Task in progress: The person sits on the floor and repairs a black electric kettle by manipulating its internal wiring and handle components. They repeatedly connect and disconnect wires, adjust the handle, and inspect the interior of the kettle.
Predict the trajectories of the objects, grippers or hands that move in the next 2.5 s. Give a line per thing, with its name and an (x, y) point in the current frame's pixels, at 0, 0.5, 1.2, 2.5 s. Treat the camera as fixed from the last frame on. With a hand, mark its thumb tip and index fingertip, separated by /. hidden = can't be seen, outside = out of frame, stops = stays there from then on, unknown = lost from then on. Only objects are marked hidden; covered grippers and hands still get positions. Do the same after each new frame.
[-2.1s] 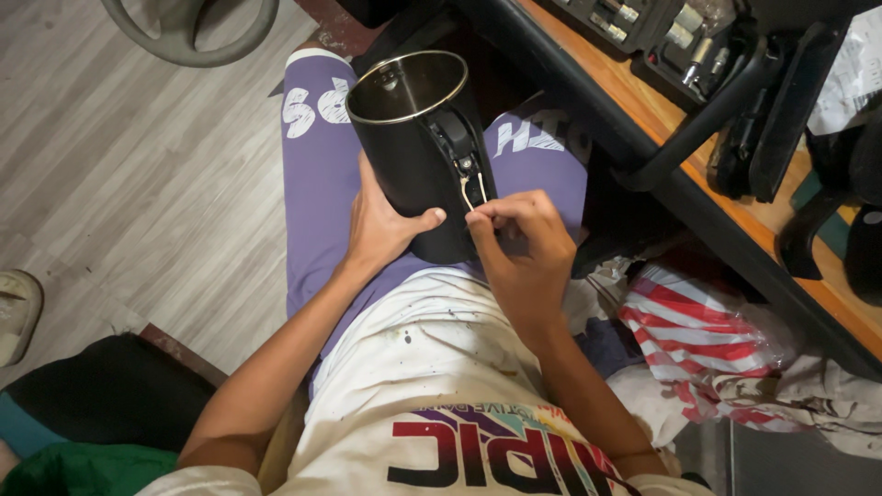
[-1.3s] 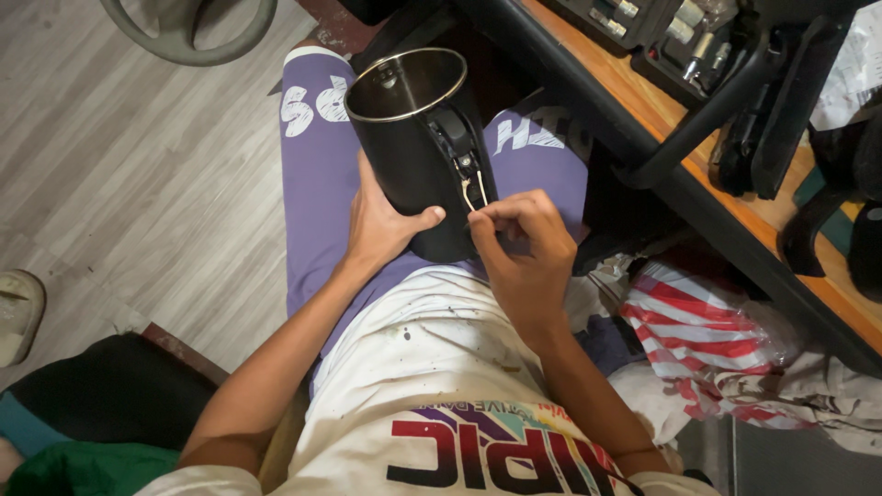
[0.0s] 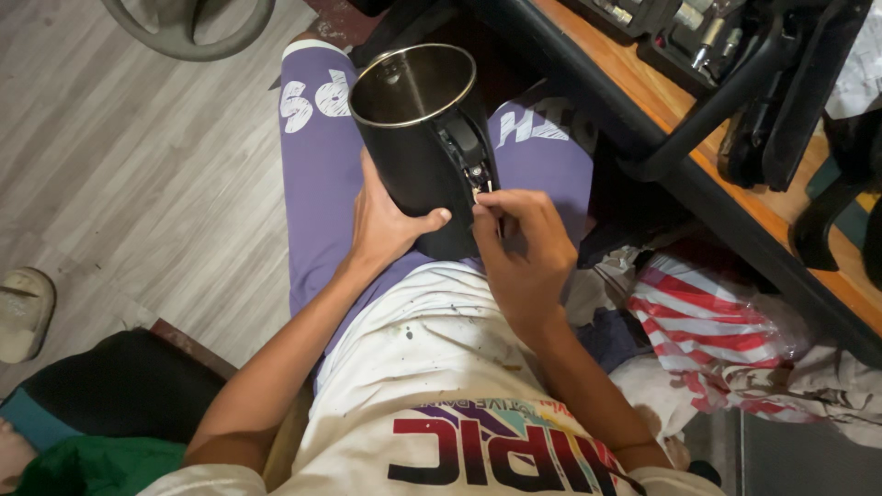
black lidless electric kettle: (420, 149) (421, 147) (422, 149) outside
left hand: (446, 212)/(376, 131) (447, 211)/(381, 133) (448, 211)/(380, 132) outside
right hand: (482, 204)/(488, 196) (483, 200)/(487, 191) (480, 201)/(488, 195) (630, 189)/(640, 188)

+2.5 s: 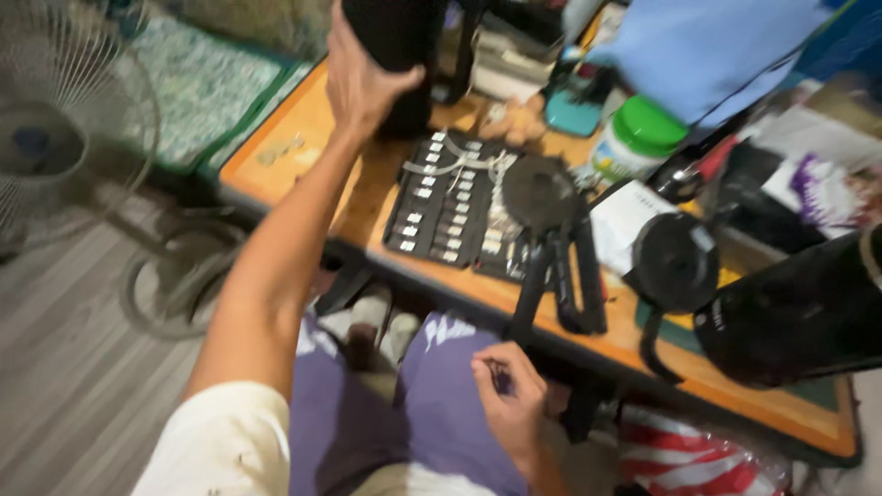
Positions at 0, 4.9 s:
black lidless electric kettle: (394, 55) (369, 68)
left hand: (417, 71)/(336, 3) (292, 324)/(295, 321)

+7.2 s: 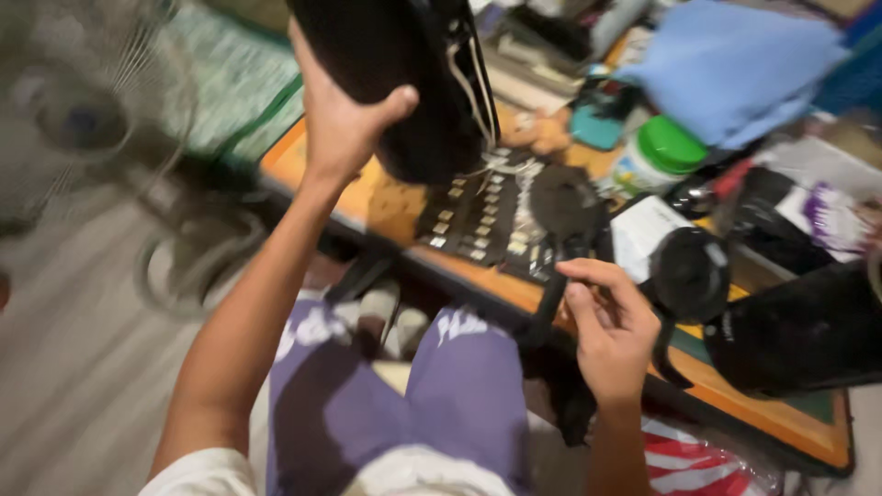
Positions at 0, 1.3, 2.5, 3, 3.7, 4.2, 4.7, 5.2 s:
black lidless electric kettle: (400, 76) (372, 368) (330, 367) (319, 352) (227, 384) (220, 379) (208, 383) (81, 478)
left hand: (415, 95)/(308, 7) (293, 375)/(335, 354) (280, 370)/(314, 348) (266, 391)/(267, 345) (226, 426)/(136, 405) (242, 408)/(102, 401) (232, 415)/(101, 413) outside
right hand: (572, 287)/(569, 268) (457, 420)/(417, 446) (356, 390)/(350, 454) (371, 325)/(352, 389) (290, 382)/(292, 344) (285, 367)/(284, 338) (271, 376)/(274, 345) (179, 464)/(181, 416)

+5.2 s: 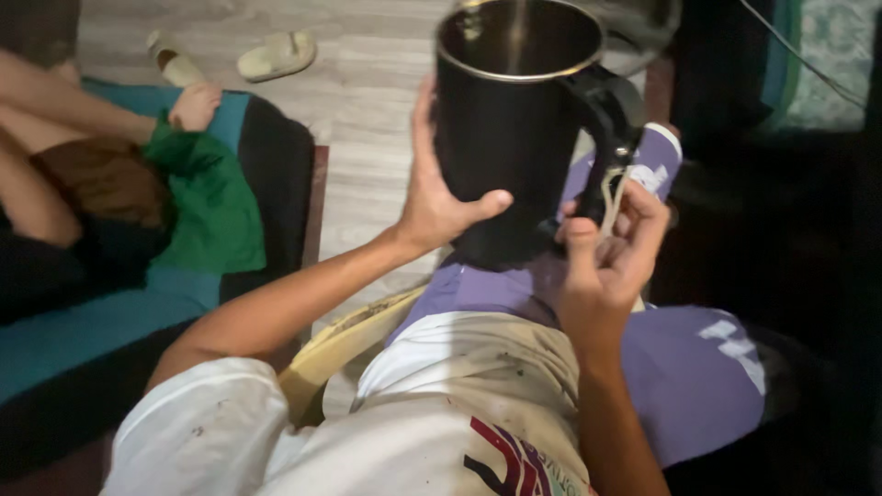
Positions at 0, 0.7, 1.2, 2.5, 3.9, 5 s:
black lidless electric kettle: (513, 131) (387, 154) (404, 151) (614, 202) (582, 209) (583, 211)
left hand: (510, 196)/(427, 81) (413, 220)/(296, 123) (428, 222)/(315, 125) (611, 245)/(574, 120) (571, 248)/(558, 124) (572, 252)/(563, 126)
right hand: (577, 214)/(619, 183) (475, 230)/(494, 192) (486, 231)/(509, 192) (666, 271)/(699, 247) (617, 280)/(654, 257) (614, 282)/(647, 260)

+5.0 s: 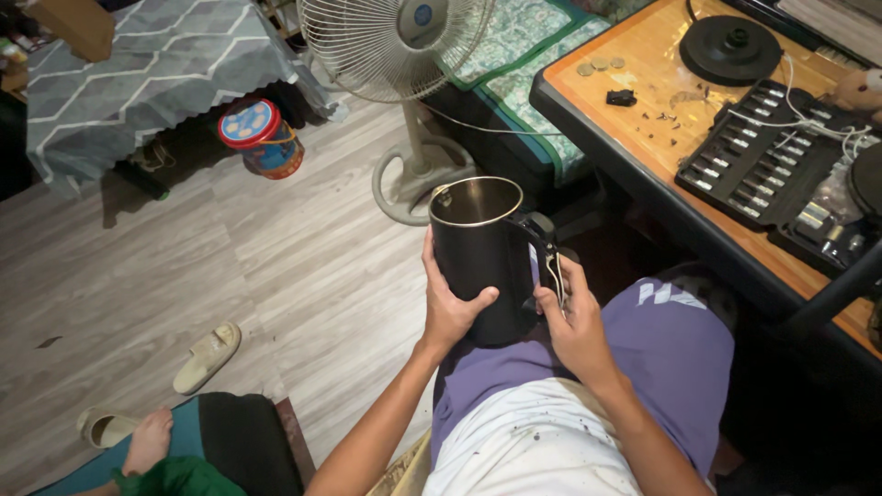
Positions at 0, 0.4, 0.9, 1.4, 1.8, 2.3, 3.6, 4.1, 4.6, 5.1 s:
black lidless electric kettle: (484, 262) (481, 249) (466, 242) (465, 243) (465, 241) (468, 242) (463, 244) stops
left hand: (498, 290)/(431, 225) (496, 283)/(427, 220) (480, 274)/(411, 215) (480, 275)/(411, 214) (479, 275)/(411, 213) (482, 278)/(413, 214) (477, 281)/(410, 216) stops
right hand: (539, 289)/(545, 262) (535, 283)/(542, 255) (534, 282)/(543, 270) (533, 282)/(540, 275) (535, 282)/(539, 277) (538, 285)/(543, 281) (535, 292)/(539, 280) (530, 294)/(534, 293) stops

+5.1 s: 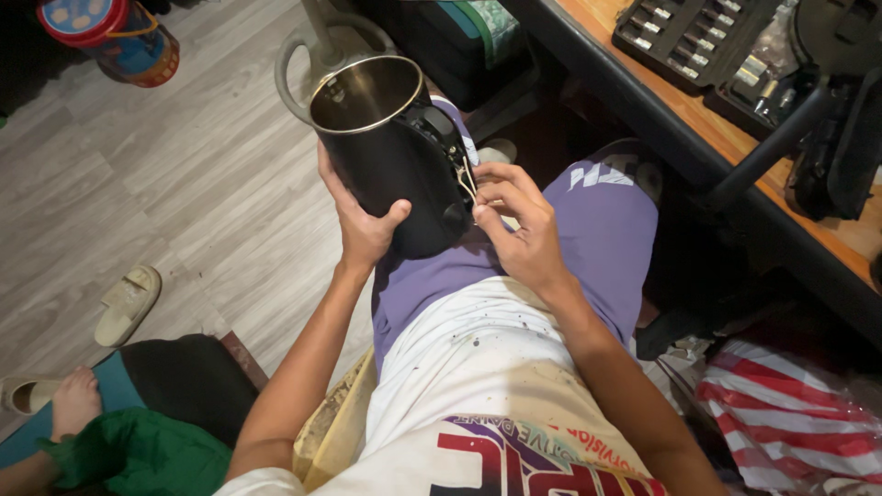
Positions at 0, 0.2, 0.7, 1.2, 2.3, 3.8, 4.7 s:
right hand: (478, 206)/(477, 205) (478, 207)/(476, 205) (477, 207)/(477, 204) (476, 208)/(476, 205) (471, 214)/(471, 208) stops

